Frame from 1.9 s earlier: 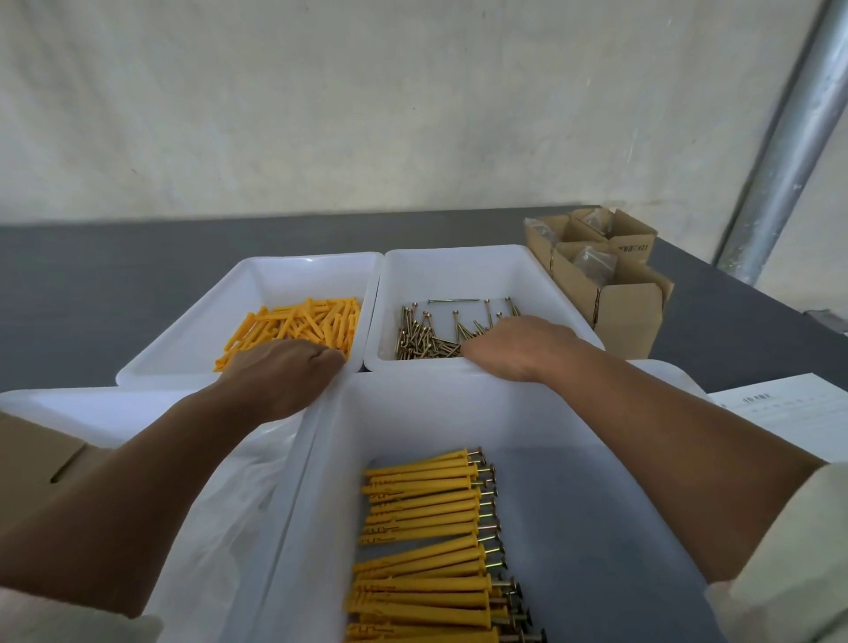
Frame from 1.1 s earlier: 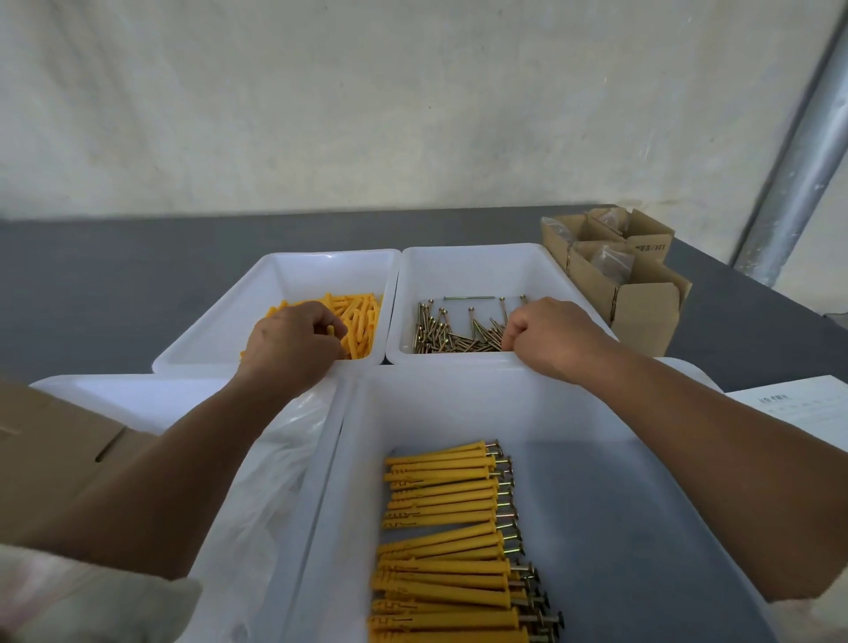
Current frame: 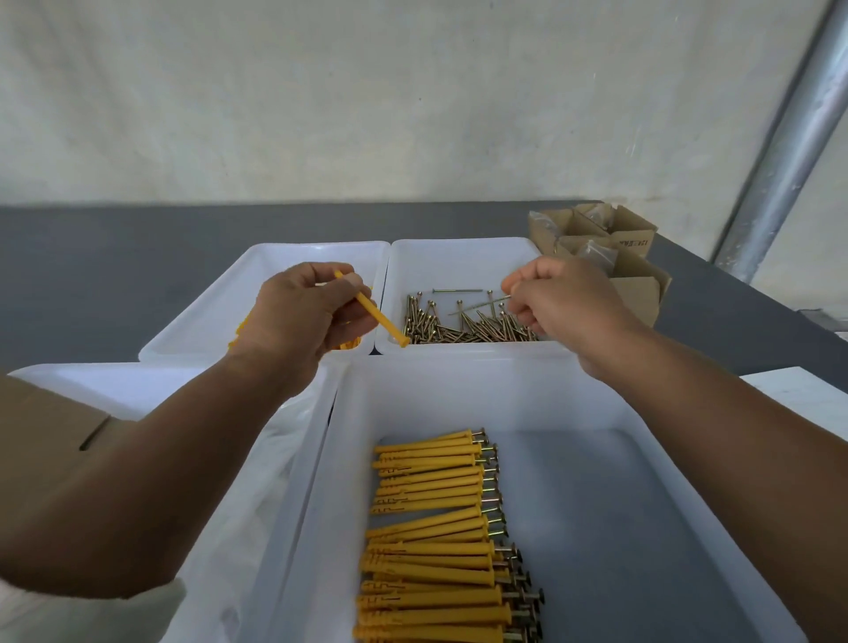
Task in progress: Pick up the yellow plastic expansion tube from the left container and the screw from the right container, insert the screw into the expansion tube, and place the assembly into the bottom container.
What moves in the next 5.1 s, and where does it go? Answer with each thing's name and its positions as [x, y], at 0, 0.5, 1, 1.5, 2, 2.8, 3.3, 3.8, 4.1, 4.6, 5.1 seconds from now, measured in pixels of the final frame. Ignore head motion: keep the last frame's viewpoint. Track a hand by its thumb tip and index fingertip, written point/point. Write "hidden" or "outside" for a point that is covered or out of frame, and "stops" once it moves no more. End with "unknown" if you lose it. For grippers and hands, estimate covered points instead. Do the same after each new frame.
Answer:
yellow plastic expansion tube: [371, 308] [367, 318] [368, 318] [374, 312] [395, 319] [421, 347] [427, 459] [423, 473] [423, 462] hidden hidden
long brass-colored screw: [480, 305] [449, 322] [453, 317] [449, 320] [450, 337] hidden hidden hidden hidden hidden hidden
left hand: [354, 280]/[358, 277] [348, 300]/[359, 302] [349, 301]/[358, 303] [348, 294]/[356, 300] [367, 297]/[372, 303] [407, 315]/[400, 314] [344, 307]/[348, 308] [354, 320]/[323, 359] [362, 320]/[336, 358] [361, 323]/[326, 367] [358, 323]/[323, 367]
right hand: [516, 289]/[501, 290] [503, 306]/[482, 307] [500, 307]/[479, 305] [489, 326]/[469, 319] [476, 347]/[454, 335] [454, 376]/[451, 377] [467, 449]/[466, 453] [469, 459]/[465, 465] [457, 430]/[455, 442] [467, 308]/[450, 314] [438, 342]/[409, 357]

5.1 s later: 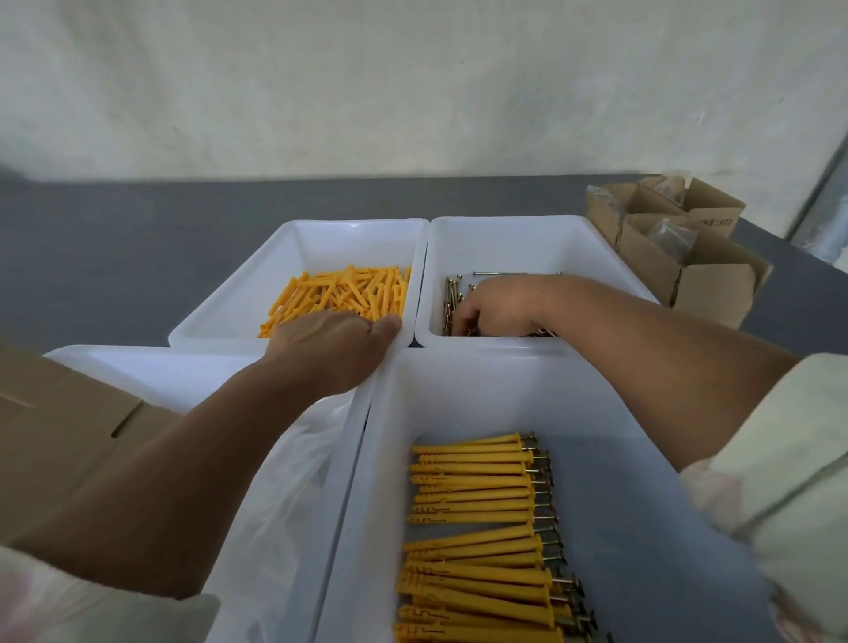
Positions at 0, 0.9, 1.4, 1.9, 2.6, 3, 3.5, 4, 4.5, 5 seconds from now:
yellow plastic expansion tube: hidden hidden hidden hidden [448, 354] [457, 374] [490, 359] [499, 374] [506, 391] [467, 444]
long brass-colored screw: hidden [562, 283] [561, 355] [552, 344] [531, 304] [538, 319] [535, 334] [535, 359] hidden hidden
left hand: [395, 311]/[356, 357] [378, 311]/[360, 351] [353, 309]/[350, 312] [377, 319]/[362, 329] [466, 329]/[494, 322] [481, 354]/[507, 332] [487, 371]/[515, 339] [497, 383]/[506, 357] [495, 391]/[508, 361] [426, 316]/[435, 303]
right hand: [482, 334]/[449, 348] [588, 238]/[571, 257] [552, 277]/[526, 262] [530, 330]/[517, 259] [564, 308]/[508, 293] [568, 303]/[518, 303] [557, 313]/[510, 318] [521, 359]/[476, 355] [505, 391]/[498, 390] [511, 433]/[505, 438]

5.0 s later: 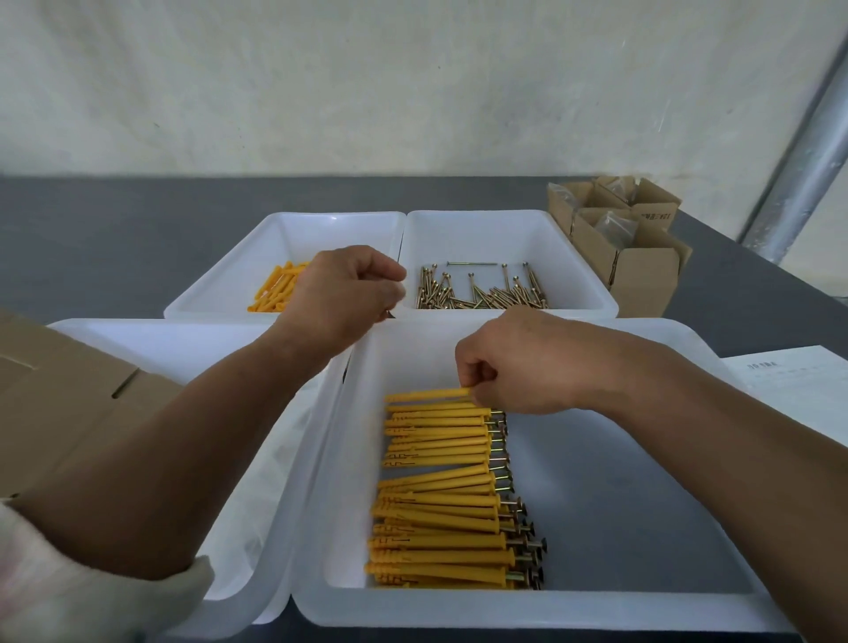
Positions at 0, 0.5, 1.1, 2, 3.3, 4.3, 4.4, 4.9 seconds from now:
yellow plastic expansion tube: [432, 395] [427, 439] hidden hidden hidden hidden hidden hidden
long brass-colored screw: hidden hidden hidden hidden [473, 269] [443, 285] [446, 280] [468, 312]
left hand: [397, 288]/[405, 277] [348, 285]/[356, 286] [349, 305]/[345, 310] [351, 308]/[345, 309] [362, 291]/[354, 288] [335, 268]/[335, 256] [335, 261]/[338, 252] [413, 282]/[434, 294]
right hand: [469, 385]/[464, 389] [456, 421]/[466, 421] [440, 356]/[453, 370] [446, 304]/[441, 303] [474, 240]/[466, 244] [448, 288]/[440, 288] [450, 285]/[442, 284] [472, 270]/[458, 268]

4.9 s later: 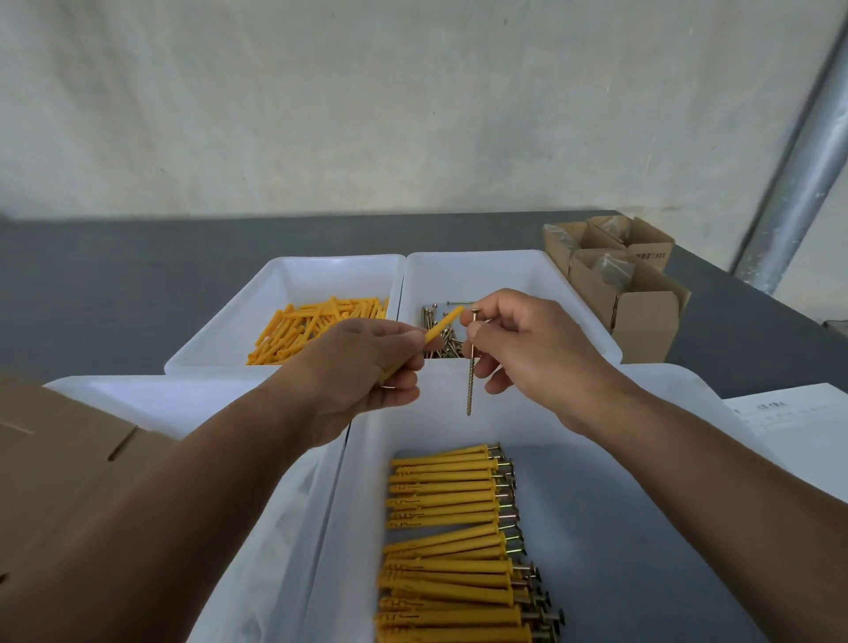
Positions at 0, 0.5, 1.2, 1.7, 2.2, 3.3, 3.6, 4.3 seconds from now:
yellow plastic expansion tube: [424, 341] [402, 353] [397, 355] [379, 338] [381, 335] [425, 421] [442, 495] [442, 511]
long brass-colored screw: [472, 365] [468, 353] [460, 324] [455, 316] [441, 337] hidden hidden hidden
left hand: [417, 336]/[437, 347] [410, 341]/[402, 318] [400, 344]/[375, 331] [369, 325]/[374, 330] [369, 320]/[370, 322] [395, 325]/[375, 315] [371, 324]/[359, 312] [363, 341]/[358, 339]
right hand: [475, 323]/[461, 321] [476, 313]/[466, 299] [479, 297]/[478, 286] [479, 298]/[477, 293] [460, 328]/[461, 341] [477, 438]/[470, 427] [508, 493]/[497, 486] [512, 496]/[496, 502]

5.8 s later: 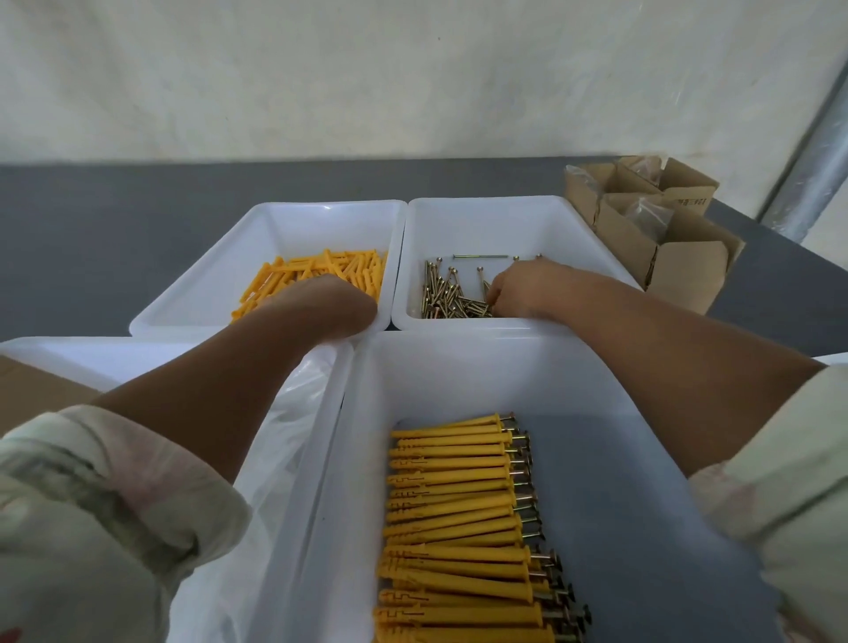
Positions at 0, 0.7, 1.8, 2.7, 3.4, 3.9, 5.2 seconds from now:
yellow plastic expansion tube: hidden hidden [325, 250] [385, 279] [415, 282] [418, 293] [447, 421]
long brass-colored screw: hidden hidden [452, 277] [465, 262] [462, 287] hidden hidden
left hand: [353, 293]/[343, 293] [359, 287]/[342, 278] [361, 262]/[364, 265] [386, 276]/[392, 274] [413, 283]/[416, 286] [434, 302]/[438, 304] [388, 287]/[379, 272]
right hand: [497, 309]/[493, 308] [496, 301]/[510, 309] [505, 248]/[494, 253] [524, 239]/[509, 239] [488, 288]/[464, 275] [457, 323]/[451, 324] [504, 405]/[482, 406]

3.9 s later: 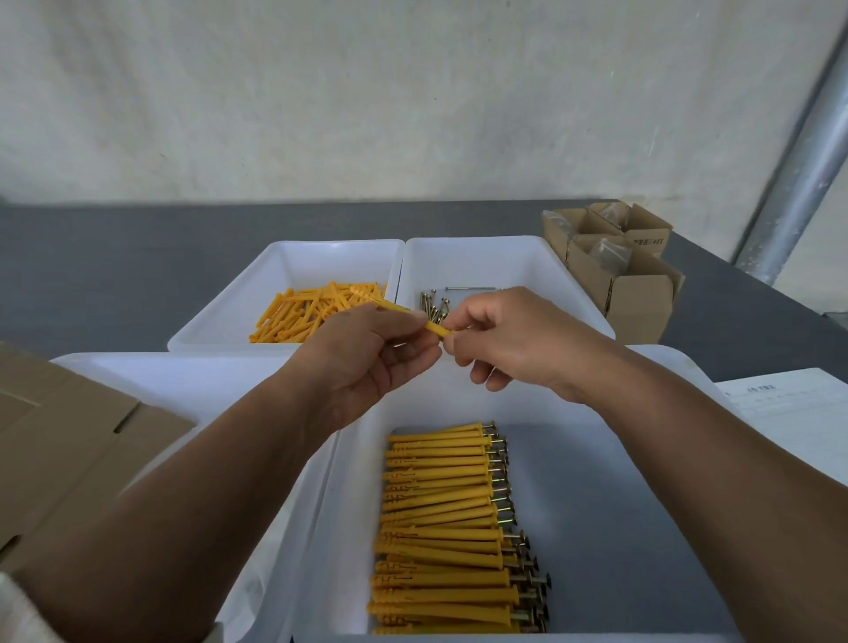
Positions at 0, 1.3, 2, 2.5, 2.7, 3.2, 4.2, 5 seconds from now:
yellow plastic expansion tube: [411, 316] [436, 428] stops
yellow plastic expansion tube: hidden hidden hidden hidden hidden hidden [334, 304] [331, 272]
left hand: [424, 322]/[426, 323] [387, 311]/[379, 299] [363, 290]/[358, 276] [322, 327]/[323, 318] [323, 335]/[308, 318] [334, 332]/[338, 334] [346, 273]/[351, 295] [342, 281]/[346, 259]
right hand: [442, 339]/[437, 339] [484, 411]/[466, 414] [506, 312]/[515, 336] [509, 326]/[522, 335] [520, 326]/[521, 335] [513, 336]/[518, 350] [486, 330]/[485, 340] [498, 326]/[492, 328]

